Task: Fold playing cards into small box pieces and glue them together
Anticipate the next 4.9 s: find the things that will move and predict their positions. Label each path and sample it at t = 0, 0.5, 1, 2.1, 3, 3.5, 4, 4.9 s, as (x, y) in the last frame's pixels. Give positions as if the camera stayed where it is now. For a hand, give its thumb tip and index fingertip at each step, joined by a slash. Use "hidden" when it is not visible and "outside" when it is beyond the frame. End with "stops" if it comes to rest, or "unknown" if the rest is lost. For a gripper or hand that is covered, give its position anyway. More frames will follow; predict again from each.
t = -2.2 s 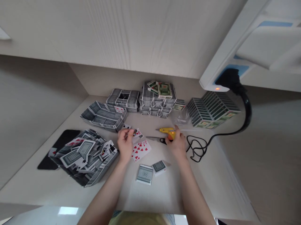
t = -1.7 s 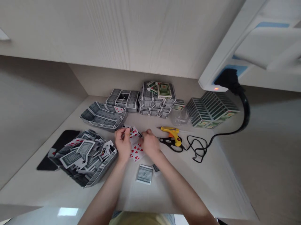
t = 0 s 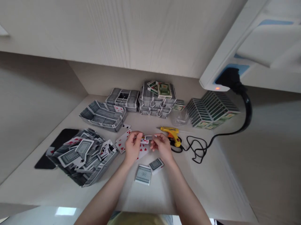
folded playing-card square: (144, 140) (146, 140) (147, 141) (149, 150) (152, 149) (128, 137) hidden hidden
small cut card strip: (150, 137) (151, 137) (152, 138) (153, 141) (155, 141) (136, 130) hidden hidden
folded playing-card square: (156, 165) (156, 165) (156, 165) (156, 165) (156, 165) (156, 165) (156, 165) (148, 136)
left hand: (141, 135)/(142, 135) (142, 135)/(143, 136) (145, 137)/(144, 135) (152, 143)/(147, 150) (152, 144)/(150, 149) unknown
right hand: (153, 136)/(155, 136) (154, 135)/(156, 136) (155, 137)/(154, 136) (155, 139)/(153, 140) (158, 137)/(155, 138) (141, 125)/(141, 125) (136, 154)/(137, 148) (167, 133)/(172, 133)

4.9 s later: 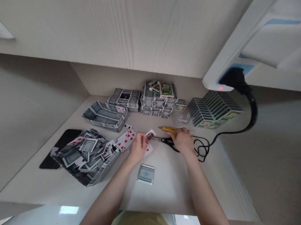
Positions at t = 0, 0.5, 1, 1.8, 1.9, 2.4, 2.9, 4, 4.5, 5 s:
yellow hot glue gun: (171, 131) (169, 129) (163, 130) (166, 130) (168, 130) (172, 131) stops
folded playing-card square: (150, 136) (146, 135) (146, 134) (146, 134) (146, 134) (149, 141) hidden (147, 136) (148, 138) (150, 142)
small cut card strip: (128, 126) (128, 126) (128, 126) (128, 126) (128, 126) (128, 126) hidden (156, 137) (156, 137) (156, 139)
left hand: (146, 138)/(146, 138) (143, 136)/(141, 136) (141, 135)/(140, 136) (140, 135)/(140, 135) (141, 135)/(140, 136) (145, 138)/(146, 138) (143, 142)/(146, 140) (142, 133)/(141, 133) (143, 135)/(143, 134) (145, 137)/(147, 136)
right hand: (169, 133)/(174, 133) (168, 135)/(175, 125) (165, 137)/(166, 125) (168, 136)/(169, 125) (168, 136)/(172, 125) (149, 119)/(146, 119) (127, 124)/(127, 121) (158, 136)/(158, 133) (159, 134)/(161, 138) (159, 136)/(162, 140)

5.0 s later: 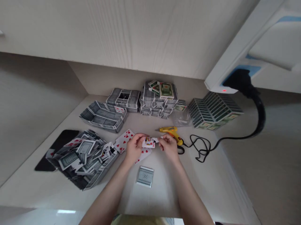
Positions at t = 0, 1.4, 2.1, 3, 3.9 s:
folded playing-card square: (149, 143) (149, 149) (151, 151) (154, 150) (154, 149)
left hand: (144, 138)/(146, 137) (151, 142)/(152, 142) (154, 144)/(152, 150) stops
right hand: (158, 138)/(162, 141) (155, 140)/(156, 144) (155, 141)/(156, 144) (157, 138)/(158, 143) (159, 136)/(159, 142)

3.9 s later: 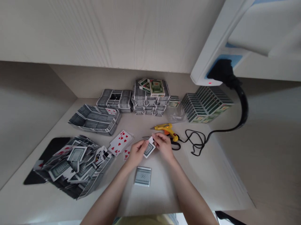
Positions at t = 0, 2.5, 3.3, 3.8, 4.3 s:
folded grey patterned card square: (143, 176) (143, 176) (148, 159) (139, 128) (133, 124)
red hearts playing card: (121, 142) (119, 139) (131, 138) (135, 139) (136, 140)
left hand: (149, 143)/(147, 150) (134, 137)/(136, 142) (135, 141)/(131, 130) (140, 143)/(135, 134) (140, 143)/(135, 133)
right hand: (154, 135)/(154, 141) (123, 138)/(123, 134) (150, 168)/(148, 154) (137, 132)/(140, 126) (170, 127)/(172, 128)

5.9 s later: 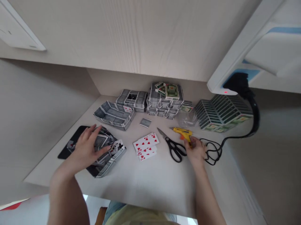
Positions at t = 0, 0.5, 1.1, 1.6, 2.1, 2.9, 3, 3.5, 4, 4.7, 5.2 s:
red hearts playing card: (147, 142) (147, 142) (147, 142) (147, 142) (147, 142) (147, 142) (147, 142) (148, 140) (148, 141) (161, 136) (164, 136)
left hand: (110, 146)/(105, 127) (107, 144)/(97, 136) (115, 159)/(113, 138) (109, 149)/(115, 133) (102, 157)/(106, 142) (104, 136)/(103, 129) (112, 138)/(113, 132) (145, 148)/(148, 142) (143, 148)/(147, 144) (151, 149)/(150, 137) (147, 147)/(149, 141)

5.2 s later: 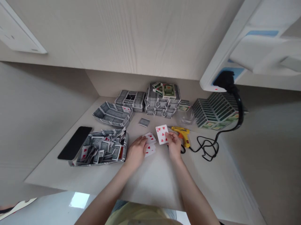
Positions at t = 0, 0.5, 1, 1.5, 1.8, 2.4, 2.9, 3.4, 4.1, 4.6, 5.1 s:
red hearts playing card: (162, 134) (160, 136) (153, 138) (154, 135) (152, 133) (153, 133) (153, 134) (153, 134) (155, 134) (154, 135) (153, 137)
red hearts playing card: (149, 139) (156, 131) (159, 138) (160, 136) (158, 136) (159, 134) (159, 134) (159, 134) (161, 135) stops
left hand: (146, 145)/(148, 140) (155, 137)/(157, 133) (151, 132)/(151, 127) (151, 132)/(150, 131) (149, 131)/(148, 131) (149, 131)/(148, 134) (149, 130)/(148, 133) (149, 130)/(148, 135) (151, 135)/(153, 133) (151, 136)/(149, 134) (150, 135)/(148, 139)
right hand: (167, 134)/(167, 135) (163, 135)/(163, 134) (160, 135)/(159, 134) (158, 134)/(158, 135) (157, 134)/(156, 138) (156, 135)/(155, 132) (155, 134)/(153, 134) (154, 135)/(153, 133) (157, 134)/(156, 135) (155, 136)/(154, 135) (153, 137)/(155, 137)

